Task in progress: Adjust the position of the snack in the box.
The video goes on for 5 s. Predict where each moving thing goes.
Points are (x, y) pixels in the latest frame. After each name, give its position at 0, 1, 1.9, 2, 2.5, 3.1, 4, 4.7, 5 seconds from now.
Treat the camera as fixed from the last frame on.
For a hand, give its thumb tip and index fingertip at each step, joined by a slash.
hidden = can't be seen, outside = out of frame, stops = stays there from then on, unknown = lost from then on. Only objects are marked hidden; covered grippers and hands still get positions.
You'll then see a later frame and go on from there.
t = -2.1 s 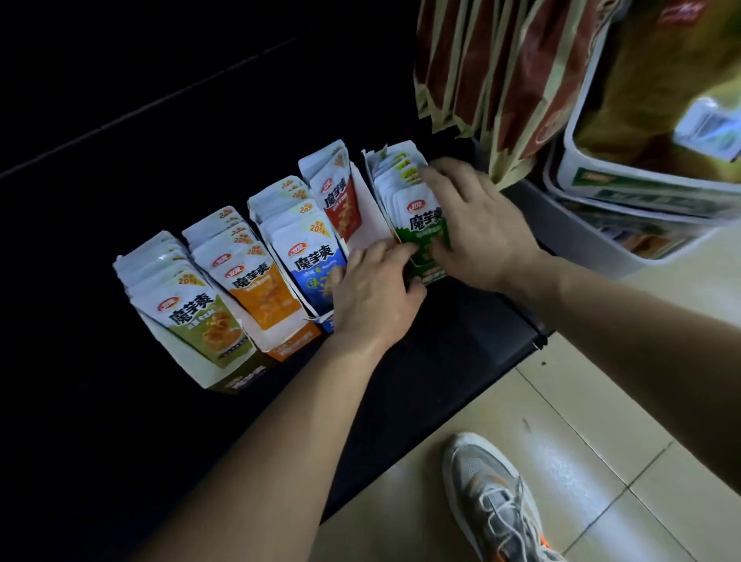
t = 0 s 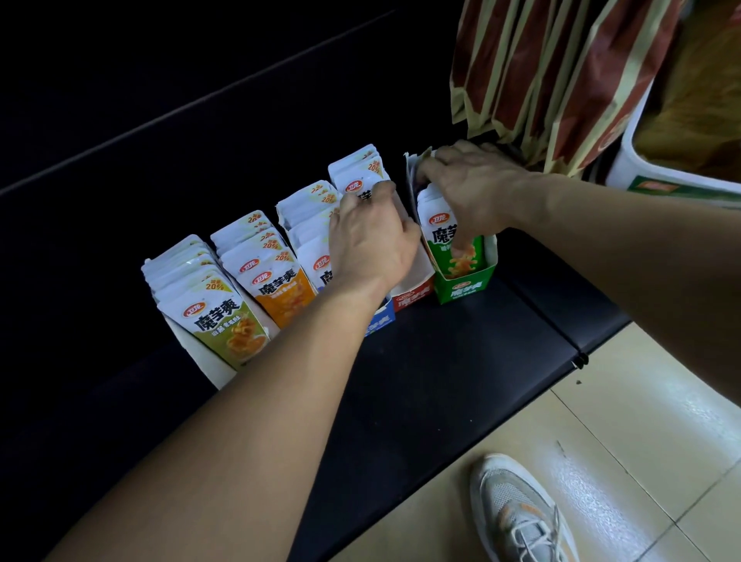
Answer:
green snack display box: (460, 269) (459, 273) (473, 289) (473, 289) (476, 283) (470, 289) (454, 268) (436, 252) (431, 253)
bunch of green snack packets: (447, 229) (453, 234) (448, 235) (448, 235) (443, 222) (440, 215) (461, 214) (426, 177) (425, 181)
left hand: (404, 212)/(388, 181) (426, 169)/(429, 154) (423, 169)/(414, 166) (420, 167)/(414, 166) (437, 168)/(427, 171) (414, 161)/(419, 167) (358, 291)/(360, 261) (222, 353)/(182, 343) (234, 349)/(195, 336)
right hand: (433, 228)/(419, 182) (463, 263)/(441, 208) (457, 245)/(418, 198) (456, 244)/(419, 188) (462, 234)/(442, 142) (449, 224)/(453, 149) (465, 292)/(469, 261) (432, 249)/(417, 222) (418, 237)/(430, 177)

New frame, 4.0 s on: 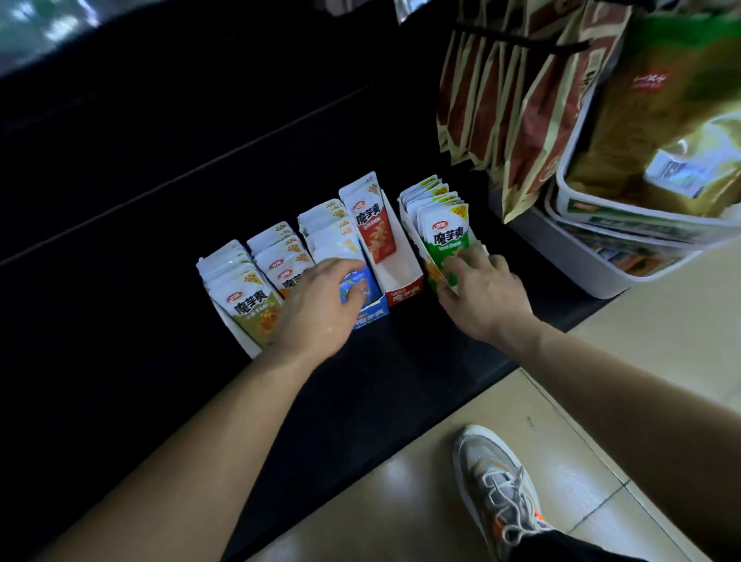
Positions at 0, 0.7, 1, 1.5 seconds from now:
green snack display box: (439, 269) (426, 257) (421, 257) (434, 241)
bunch of green snack packets: (441, 226) (416, 197) stops
olive-brown box of snack packets: (244, 301) (252, 312) (252, 312) (264, 305)
left hand: (359, 281)/(361, 260) (254, 331)/(224, 323) (263, 328)/(233, 318) (271, 338)/(242, 313)
right hand: (443, 287)/(448, 262) (420, 254)/(409, 232) (409, 244)/(419, 196) (406, 253)/(412, 208)

